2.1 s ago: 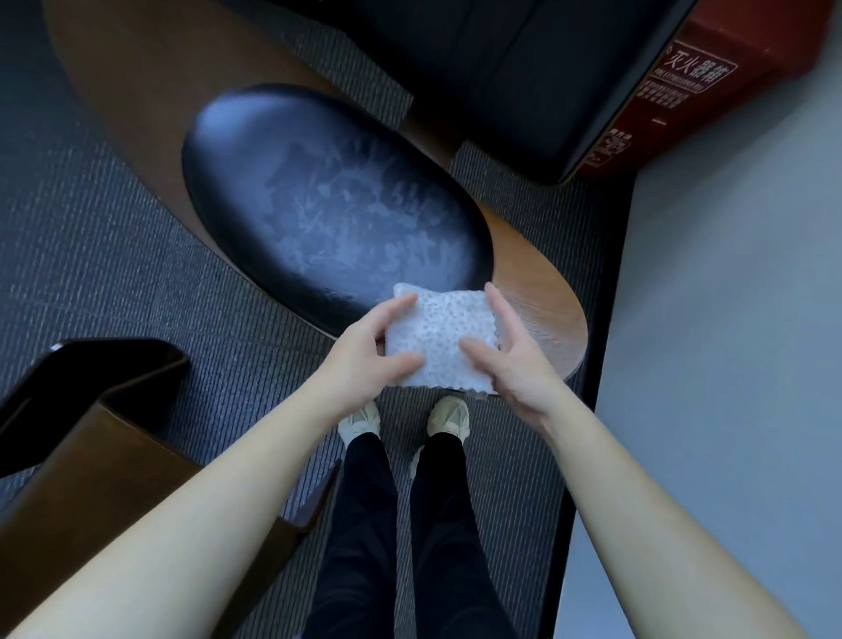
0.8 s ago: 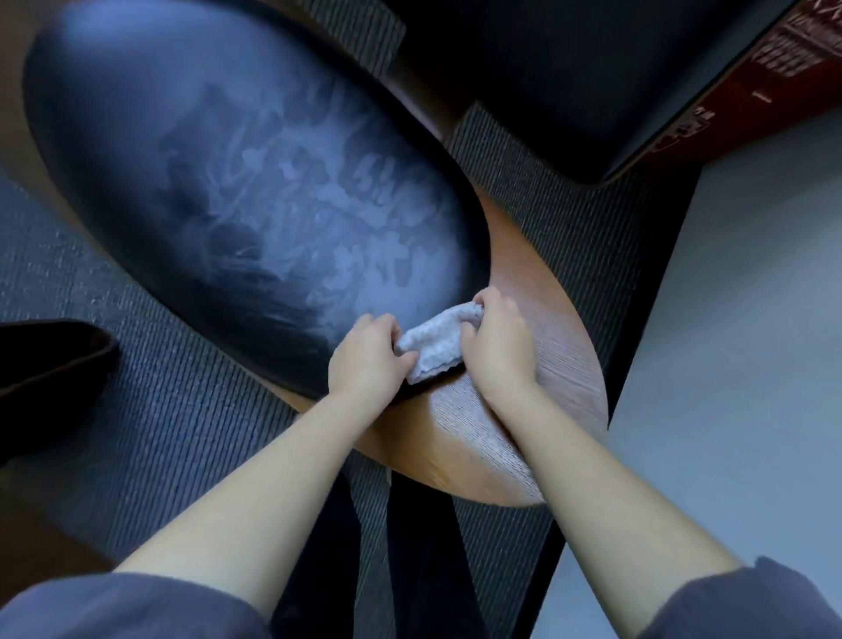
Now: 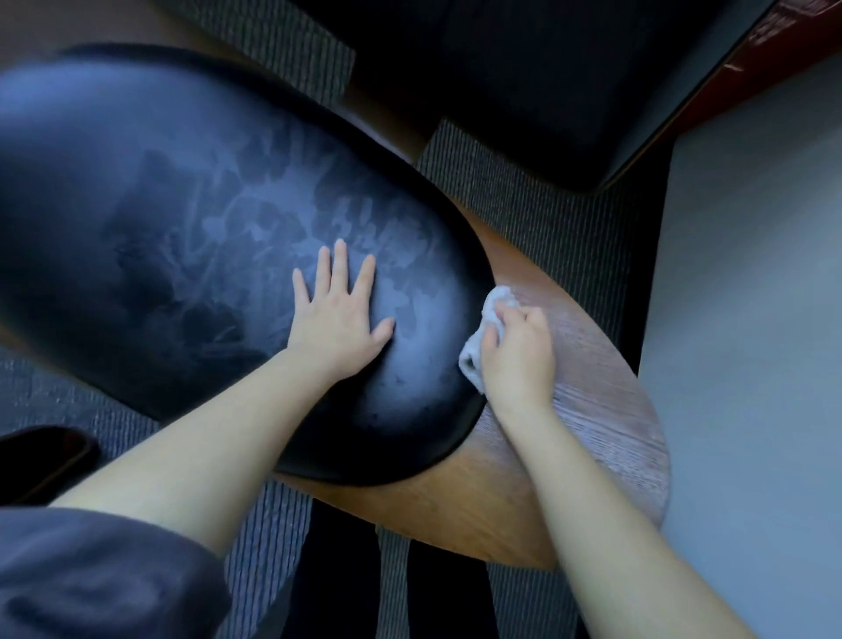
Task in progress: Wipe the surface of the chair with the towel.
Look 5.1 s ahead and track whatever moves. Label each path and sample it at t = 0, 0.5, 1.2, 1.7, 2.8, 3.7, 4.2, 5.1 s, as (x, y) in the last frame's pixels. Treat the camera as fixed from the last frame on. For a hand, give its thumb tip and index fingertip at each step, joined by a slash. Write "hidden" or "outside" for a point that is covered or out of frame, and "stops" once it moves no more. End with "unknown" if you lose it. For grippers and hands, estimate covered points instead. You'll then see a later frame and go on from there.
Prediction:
small white-grey towel: (485, 337) (485, 266) (476, 255) (477, 291) (387, 450) (250, 412) (157, 382) (135, 321)
left hand: (391, 312)/(365, 250) (410, 315)/(368, 247) (410, 318)/(367, 253) (409, 315)/(367, 248) (317, 450)/(283, 352) (238, 442)/(134, 349) (183, 433)/(57, 356) (190, 430)/(65, 347)
right hand: (497, 324)/(496, 310) (497, 260)/(477, 262) (484, 260)/(463, 255) (491, 295)/(465, 295) (408, 472)/(385, 463) (272, 422)/(263, 424) (190, 383)/(174, 390) (166, 326)/(142, 326)

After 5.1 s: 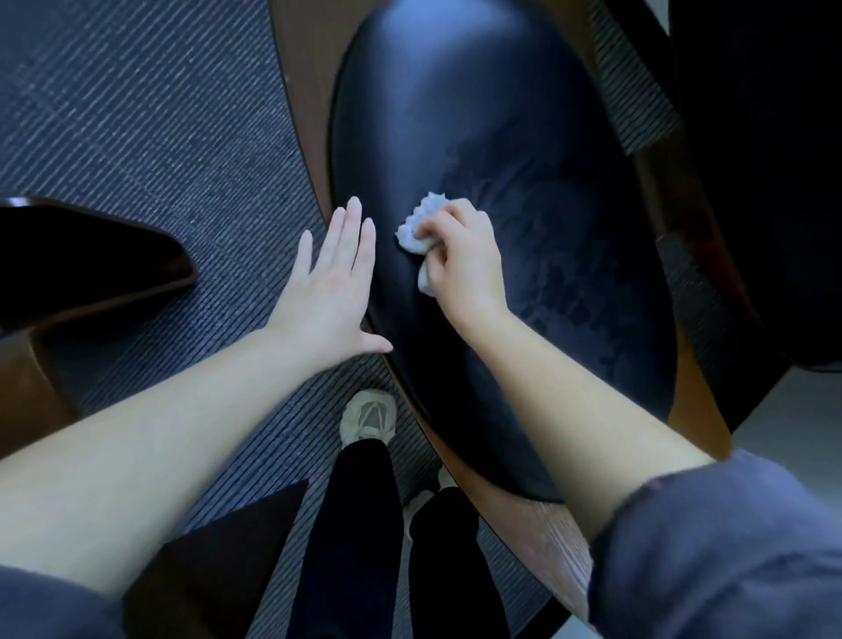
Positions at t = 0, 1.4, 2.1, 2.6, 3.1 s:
small white-grey towel: (424, 233) (596, 324) (604, 399) (657, 335) (618, 302)
left hand: (391, 346)/(362, 217) (464, 388)/(424, 268) (466, 389)/(427, 269) (468, 387)/(442, 271) (476, 386)/(431, 267)
right hand: (446, 254)/(421, 240) (610, 346)/(587, 335) (627, 428)/(604, 413) (675, 358)/(657, 336) (628, 332)/(610, 313)

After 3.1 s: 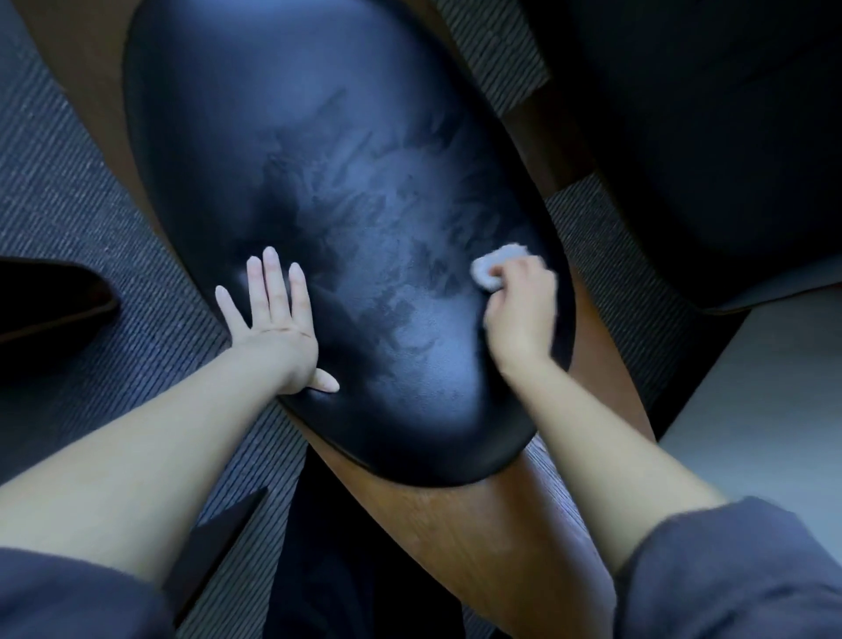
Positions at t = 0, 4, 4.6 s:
small white-grey towel: (497, 269) (318, 243) (477, 207)
left hand: (352, 377)/(271, 261) (262, 261)/(188, 110) (332, 300)/(328, 158)
right hand: (510, 299)/(493, 282) (360, 243)/(335, 243) (494, 236)/(476, 218)

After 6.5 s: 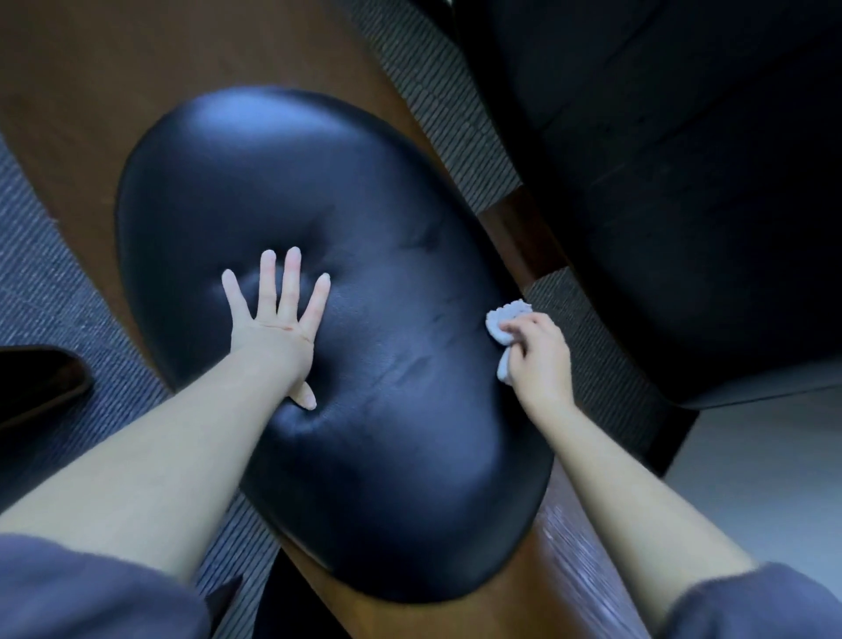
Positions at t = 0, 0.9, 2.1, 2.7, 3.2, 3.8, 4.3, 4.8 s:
small white-grey towel: (508, 331) (388, 444) (275, 450) (514, 252) (502, 223) (501, 222) (513, 227) (497, 200)
left hand: (323, 398)/(303, 267) (323, 402)/(319, 279) (256, 393)/(252, 302) (416, 338)/(405, 275) (427, 323)/(410, 268) stops
right hand: (522, 349)/(503, 330) (416, 467)/(393, 458) (302, 467)/(289, 470) (530, 279)/(512, 265) (513, 261)/(495, 231) (516, 268)/(494, 229) (522, 272)/(513, 238) (509, 256)/(500, 212)

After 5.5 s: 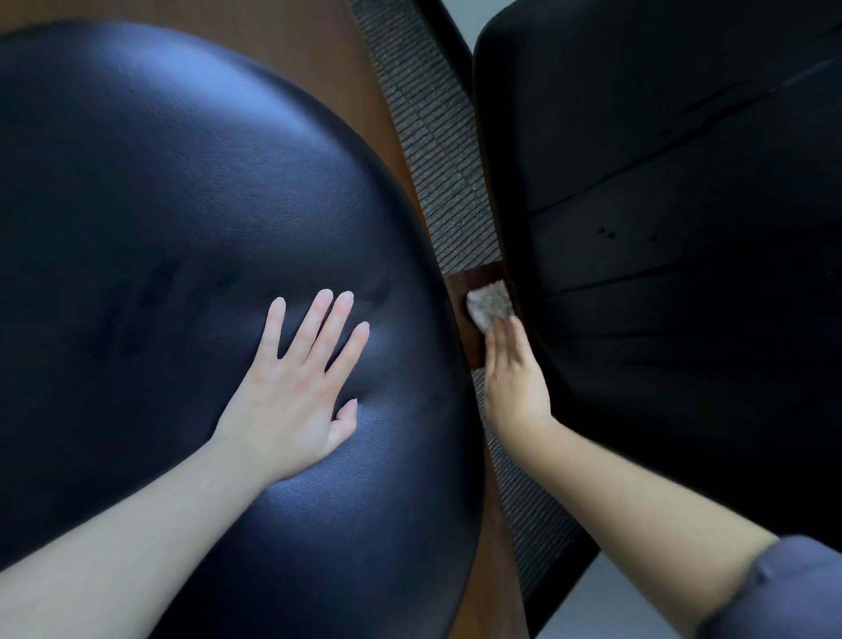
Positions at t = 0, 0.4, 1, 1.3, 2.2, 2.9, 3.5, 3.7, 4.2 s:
small white-grey towel: (489, 307) (480, 326) (465, 286) (458, 262) (499, 334) (468, 295) (504, 425) (615, 594) hidden
left hand: (351, 392)/(352, 318) (353, 392)/(351, 319) (353, 392)/(349, 319) (352, 392)/(351, 318) (351, 391)/(352, 318) (349, 393)/(348, 321) (361, 404)/(371, 324) (515, 574)/(555, 427) unknown
right hand: (483, 373)/(486, 321) (479, 386)/(475, 338) (469, 343)/(457, 303) (463, 318)/(452, 280) (509, 411)/(498, 354) (479, 338)/(471, 307) (533, 447)/(526, 430) (676, 616)/(645, 588) unknown

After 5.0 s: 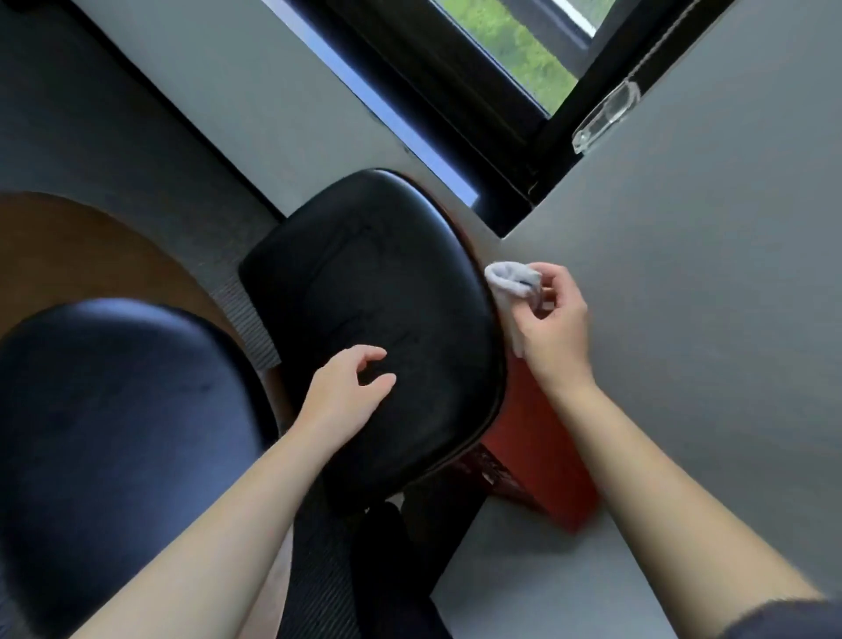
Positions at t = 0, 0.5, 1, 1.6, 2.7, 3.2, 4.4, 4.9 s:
small white-grey towel: (514, 292) (445, 241) (392, 181) (406, 182) (498, 388) (498, 375) (323, 230) (369, 179)
left hand: (392, 377)/(389, 354) (446, 300)/(397, 232) (394, 244)/(346, 184) (381, 251)/(350, 186) (450, 336)/(452, 259) (438, 335)/(450, 259) (325, 223)/(317, 223) (374, 201)/(377, 193)
right hand: (511, 289)/(520, 274) (467, 240)/(444, 236) (411, 172)/(391, 185) (425, 180)/(401, 185) (509, 396)/(493, 388) (508, 393)/(495, 378) (460, 238)/(459, 212) (461, 229)/(449, 206)

